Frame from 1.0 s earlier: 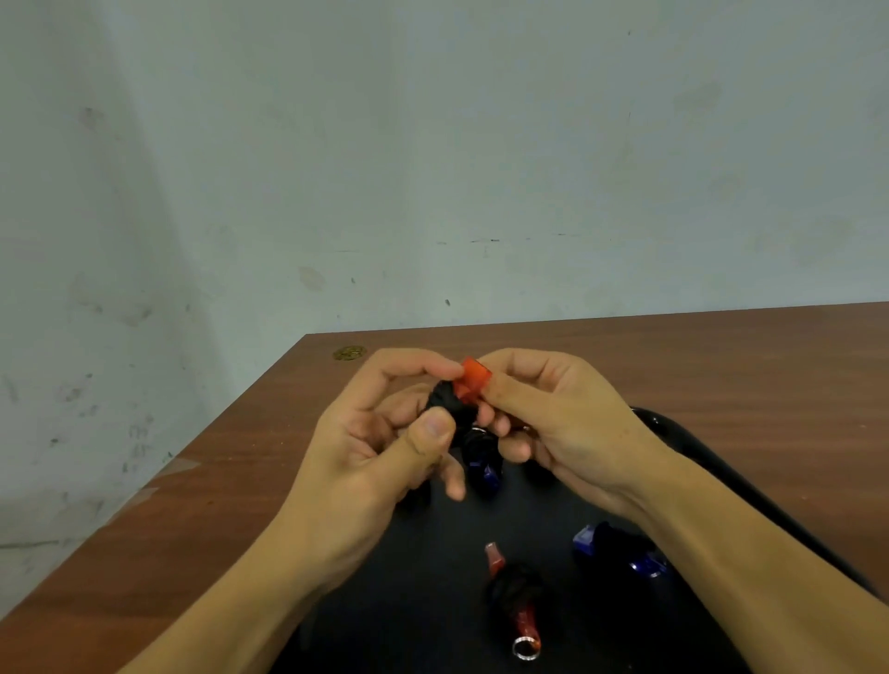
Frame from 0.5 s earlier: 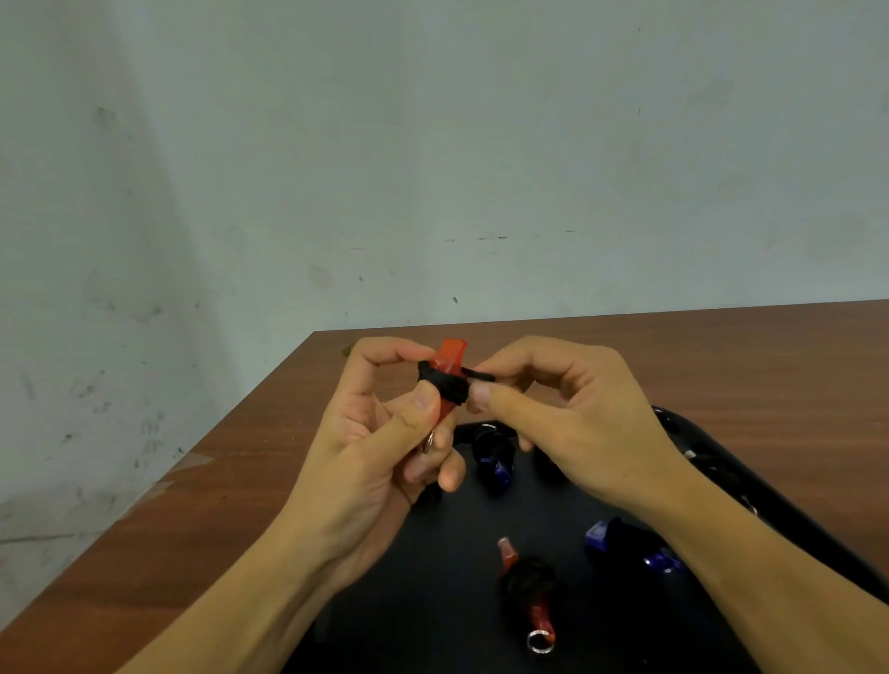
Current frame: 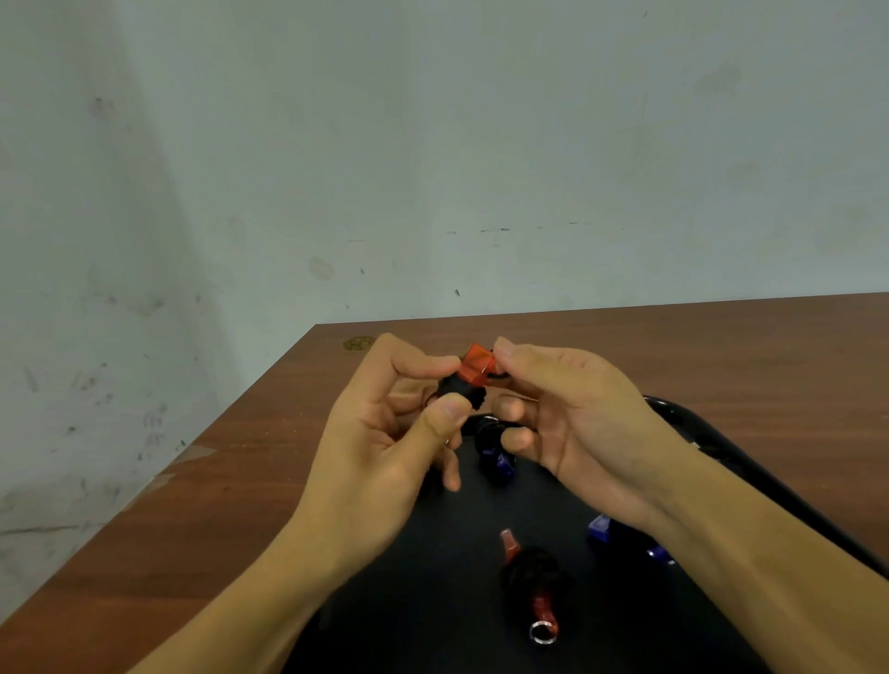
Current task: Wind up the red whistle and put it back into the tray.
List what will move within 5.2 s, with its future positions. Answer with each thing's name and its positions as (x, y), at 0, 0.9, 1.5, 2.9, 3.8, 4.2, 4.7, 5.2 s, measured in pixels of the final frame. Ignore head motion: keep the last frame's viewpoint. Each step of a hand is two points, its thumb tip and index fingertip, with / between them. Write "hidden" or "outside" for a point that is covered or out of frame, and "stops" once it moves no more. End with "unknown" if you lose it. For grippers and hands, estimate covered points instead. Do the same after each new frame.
red whistle with black cord: (465, 381) (463, 395) (460, 397) (437, 384) (436, 387) (437, 386) (438, 398) (392, 447)
left hand: (463, 403)/(454, 381) (466, 401)/(455, 332) (446, 395)/(461, 346) (431, 391)/(421, 374) (426, 384)/(427, 365) (428, 385)/(429, 367) (428, 391)/(431, 373) (376, 423)/(384, 405)
right hand: (497, 352)/(458, 374) (473, 366)/(463, 349) (492, 374)/(457, 345) (464, 404)/(473, 367) (452, 395)/(466, 377) (459, 400)/(469, 389) (457, 407)/(473, 408) (371, 492)/(377, 397)

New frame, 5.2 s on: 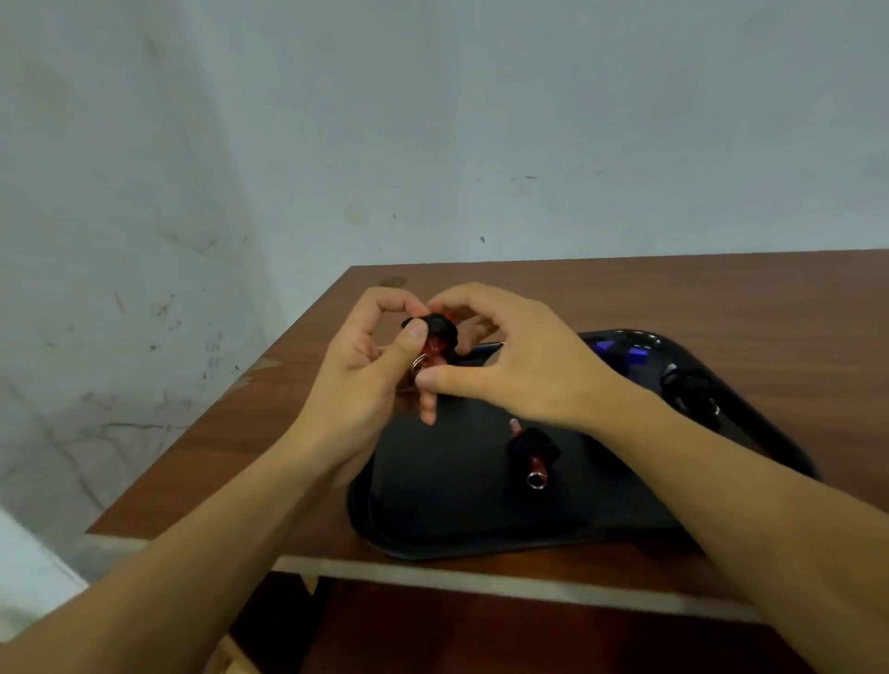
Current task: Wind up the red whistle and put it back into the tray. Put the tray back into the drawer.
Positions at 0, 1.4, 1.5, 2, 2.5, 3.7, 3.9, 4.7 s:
red whistle with black cord: (435, 341) (441, 470) (441, 470) (441, 470) (441, 470) (441, 470) hidden hidden
black plastic tray: (558, 436) (558, 436) (558, 436) (560, 473) outside hidden hidden hidden
wooden pull-out drawer: (556, 636) (556, 636) (556, 636) (556, 636) (556, 636) (556, 636) (556, 636) outside
left hand: (421, 327)/(427, 316) (374, 388)/(360, 385) (379, 404)/(358, 394) (355, 433)/(370, 422) outside outside unknown
right hand: (418, 373)/(421, 310) (705, 349)/(705, 347) (719, 361)/(719, 367) (760, 425)/(757, 446) outside outside unknown

